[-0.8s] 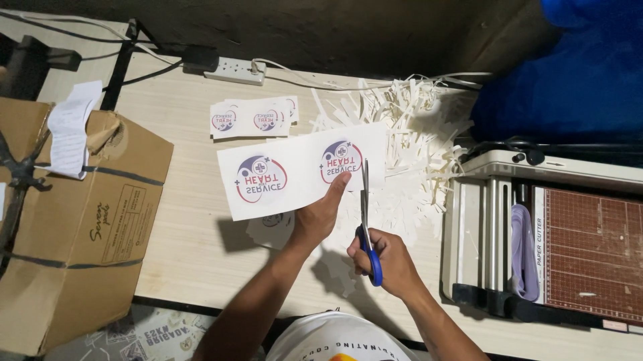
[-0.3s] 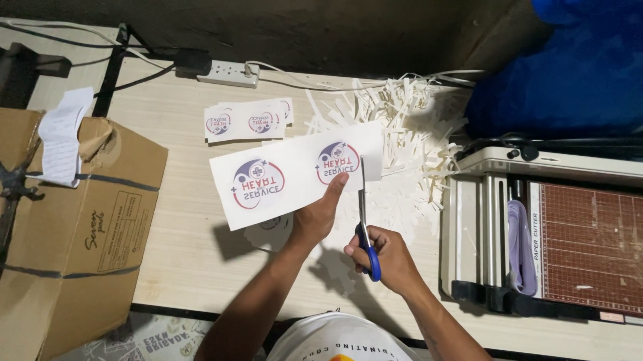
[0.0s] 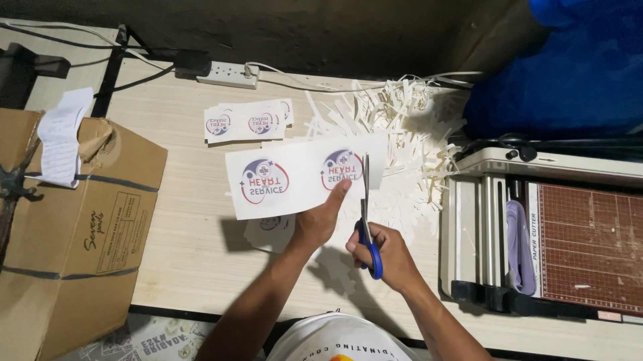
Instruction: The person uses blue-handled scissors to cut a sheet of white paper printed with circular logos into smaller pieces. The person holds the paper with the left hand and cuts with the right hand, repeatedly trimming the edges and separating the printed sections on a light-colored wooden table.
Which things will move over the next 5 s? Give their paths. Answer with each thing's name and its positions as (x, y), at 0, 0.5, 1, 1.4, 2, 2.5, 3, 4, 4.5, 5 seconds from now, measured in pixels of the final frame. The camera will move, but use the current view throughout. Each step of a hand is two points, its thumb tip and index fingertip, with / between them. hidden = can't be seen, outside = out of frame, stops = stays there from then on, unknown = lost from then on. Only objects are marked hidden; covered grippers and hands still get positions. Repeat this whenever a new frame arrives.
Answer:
blue-handled scissors: (366, 222) (369, 212) (371, 211) (406, 186) (380, 201) (358, 223) (360, 221) (365, 212) (375, 203) (374, 203)
white paper sheet with two circular logos: (304, 176) (309, 185) (311, 176) (328, 179) (329, 166) (323, 131) (328, 128) (341, 142) (353, 157) (350, 159)
left hand: (347, 183)/(342, 175) (352, 192)/(351, 186) (350, 188)/(349, 185) (342, 207)/(345, 198) (340, 190)/(335, 181) (336, 173)/(332, 166) (339, 172)/(335, 164) (348, 186)/(343, 176) (355, 201)/(353, 190) (354, 202)/(353, 191)
right hand: (348, 244)/(352, 248) (350, 233)/(356, 241) (354, 232)/(361, 240) (377, 207)/(378, 200) (359, 224)/(362, 221) (342, 248)/(346, 248) (345, 245)/(350, 251) (349, 234)/(355, 242) (353, 224)/(356, 229) (354, 224)/(360, 234)

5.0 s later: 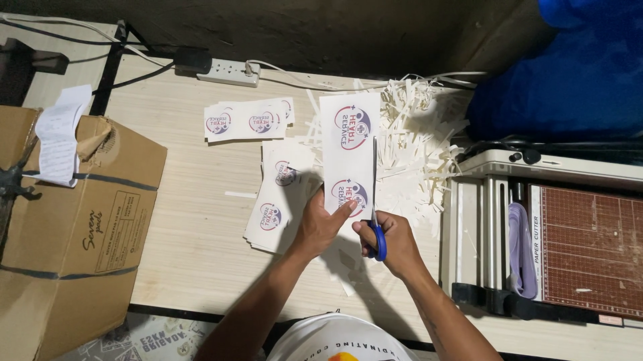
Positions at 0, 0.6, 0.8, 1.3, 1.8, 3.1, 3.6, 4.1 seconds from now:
blue-handled scissors: (375, 203) (382, 190) (382, 190) (386, 182) (401, 174) (363, 221) (362, 218) (367, 212)
white paper sheet with two circular logos: (351, 158) (358, 169) (358, 170) (361, 179) (363, 189) (296, 171) (300, 172) (310, 178)
left hand: (355, 202)/(353, 191) (360, 213)/(358, 199) (359, 214)/(358, 200) (360, 220)/(357, 203) (355, 226)/(351, 210) (338, 172)/(333, 166) (341, 172)/(339, 170) (347, 181)/(345, 174)
right hand: (355, 224)/(360, 234) (361, 209)/(361, 217) (360, 210)/(361, 218) (362, 201)/(361, 207) (381, 193)/(378, 198) (344, 244)/(349, 241) (347, 240)/(349, 245) (347, 235)/(354, 240)

